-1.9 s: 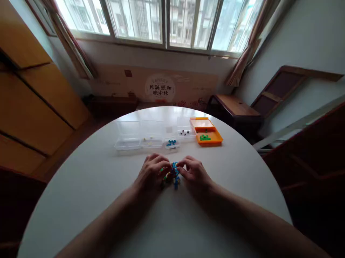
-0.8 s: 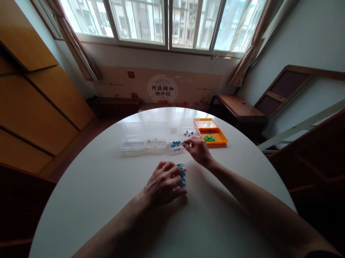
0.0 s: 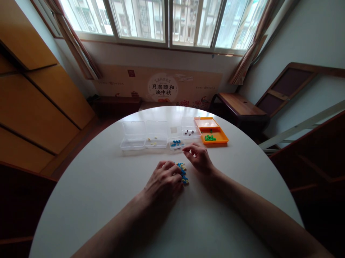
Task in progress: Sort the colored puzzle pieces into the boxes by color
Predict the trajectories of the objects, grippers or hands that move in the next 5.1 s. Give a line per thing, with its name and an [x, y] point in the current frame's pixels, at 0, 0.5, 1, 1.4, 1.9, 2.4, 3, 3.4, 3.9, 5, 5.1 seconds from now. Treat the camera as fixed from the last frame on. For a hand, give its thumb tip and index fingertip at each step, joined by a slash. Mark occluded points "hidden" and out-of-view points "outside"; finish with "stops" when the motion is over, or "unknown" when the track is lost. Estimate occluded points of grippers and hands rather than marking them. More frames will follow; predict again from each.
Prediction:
blue puzzle piece: hidden [177, 167] [173, 164] [174, 159] [180, 137] hidden hidden hidden hidden hidden hidden
left hand: [182, 182]/[182, 183] [177, 169]/[177, 171] [173, 165]/[173, 168] [172, 164]/[170, 163] [167, 164]/[170, 162] [169, 165]/[174, 165] [169, 162]/[171, 163] [170, 161]/[171, 163] [168, 161]/[167, 162] [173, 164]/[173, 166] [173, 164]/[173, 166]
right hand: [185, 152]/[182, 151] [182, 157]/[179, 156] [176, 162]/[175, 167] [177, 160]/[175, 162] [181, 137]/[179, 137] [183, 149]/[180, 148] [175, 158]/[173, 158] [172, 161]/[170, 163] [174, 156]/[173, 158] [182, 152]/[180, 152] [182, 153]/[180, 154]

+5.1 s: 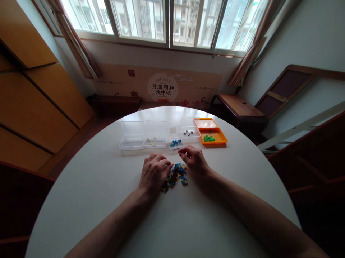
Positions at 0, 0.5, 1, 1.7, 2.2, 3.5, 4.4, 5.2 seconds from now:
left hand: [170, 164]/[171, 167] [168, 159]/[171, 158] [170, 161]/[172, 161] [163, 161]/[163, 160] [170, 168]/[174, 168] [172, 165]/[173, 162] [150, 153]/[150, 151] [151, 152]/[152, 151]
right hand: [180, 154]/[178, 154] [176, 160]/[173, 160] [173, 162]/[171, 162] [194, 126]/[194, 125] [189, 145]/[187, 145] [174, 164]/[172, 166] [193, 124]/[191, 123] [165, 159]/[165, 163]

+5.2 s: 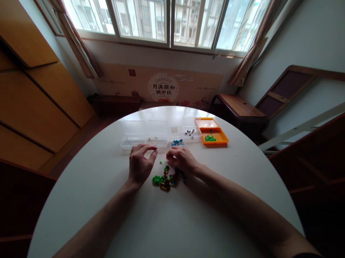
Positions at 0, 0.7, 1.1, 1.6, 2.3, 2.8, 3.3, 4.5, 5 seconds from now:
yellow puzzle piece: [167, 158] [161, 151] [134, 139] [135, 143] [136, 148] stops
left hand: [156, 150]/[157, 149] [159, 149]/[159, 149] [133, 140]/[131, 137] [141, 147]/[141, 147] [164, 159]/[167, 159] [165, 161]/[168, 162] [170, 164]/[171, 162] [139, 145]/[140, 142] [162, 162]/[163, 164]
right hand: [169, 158]/[169, 161] [169, 154]/[169, 157] [173, 156]/[171, 158] [177, 151]/[175, 152] [183, 161]/[179, 162] [181, 165]/[178, 168] [173, 162]/[173, 164] [175, 159]/[173, 159] [176, 160]/[173, 160]

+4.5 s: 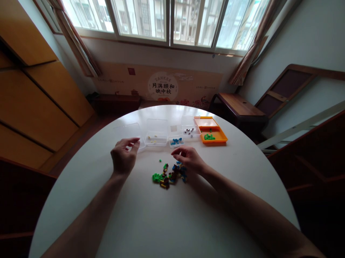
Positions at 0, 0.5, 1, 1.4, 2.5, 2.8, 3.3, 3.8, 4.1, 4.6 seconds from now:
green puzzle piece: [160, 161] [161, 159] [169, 159] [183, 141] hidden hidden hidden hidden hidden hidden
green puzzle piece: hidden hidden hidden hidden hidden [167, 165] [172, 156] [188, 140] [208, 133] hidden
left hand: [139, 142]/[139, 139] [160, 159]/[162, 160] [169, 159]/[168, 160] [170, 162]/[168, 164] [166, 165]/[169, 165] [167, 165]/[169, 165] [171, 161]/[172, 157] [170, 163]/[172, 159] [162, 162]/[170, 160] [166, 165]/[170, 166]
right hand: [174, 156]/[171, 156] [174, 157]/[171, 157] [170, 159]/[169, 161] [184, 143]/[183, 143] [203, 132]/[202, 130] [194, 137]/[192, 135] [173, 160]/[170, 163] [188, 141]/[187, 142] [208, 132]/[208, 131] [203, 134]/[201, 133]

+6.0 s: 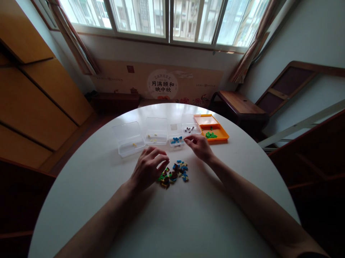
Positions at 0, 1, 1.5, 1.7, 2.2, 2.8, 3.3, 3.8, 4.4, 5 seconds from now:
clear box with brown pieces: [189, 128] [190, 132] [194, 136] [197, 137] stops
brown puzzle piece: hidden hidden hidden hidden [176, 161] [179, 157] [201, 135] [201, 137] [201, 140] hidden
left hand: [168, 161]/[168, 162] [167, 163]/[168, 164] [172, 169]/[180, 165] [175, 169]/[182, 167] [175, 161]/[177, 162] [176, 157]/[176, 158] [173, 160]/[174, 159] [174, 161]/[174, 164] [177, 160]/[175, 163] [173, 161]/[173, 161]
right hand: [185, 140]/[183, 141] [193, 138]/[192, 137] [194, 143]/[193, 143] [191, 146]/[191, 147] [183, 159]/[181, 157] [178, 160]/[179, 160] [202, 136]/[202, 135] [193, 144]/[191, 142] [180, 157]/[182, 158] [200, 139]/[199, 137]

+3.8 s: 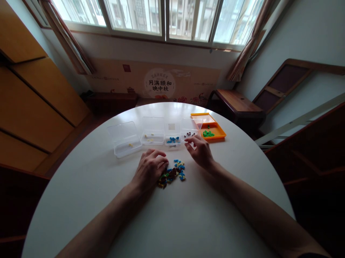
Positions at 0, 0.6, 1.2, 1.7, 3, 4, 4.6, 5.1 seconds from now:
left hand: [167, 162]/[168, 165] [170, 160]/[168, 163] [166, 161]/[166, 161] [159, 155]/[160, 154] [160, 158]/[161, 158] [160, 167]/[169, 165] [167, 164]/[170, 163] [167, 162]/[167, 160]
right hand: [187, 143]/[184, 142] [173, 157]/[176, 159] [194, 138]/[193, 136] [168, 181]/[167, 170] [171, 176]/[171, 174] [191, 139]/[190, 136] [178, 152]/[176, 152] [169, 163]/[168, 163]

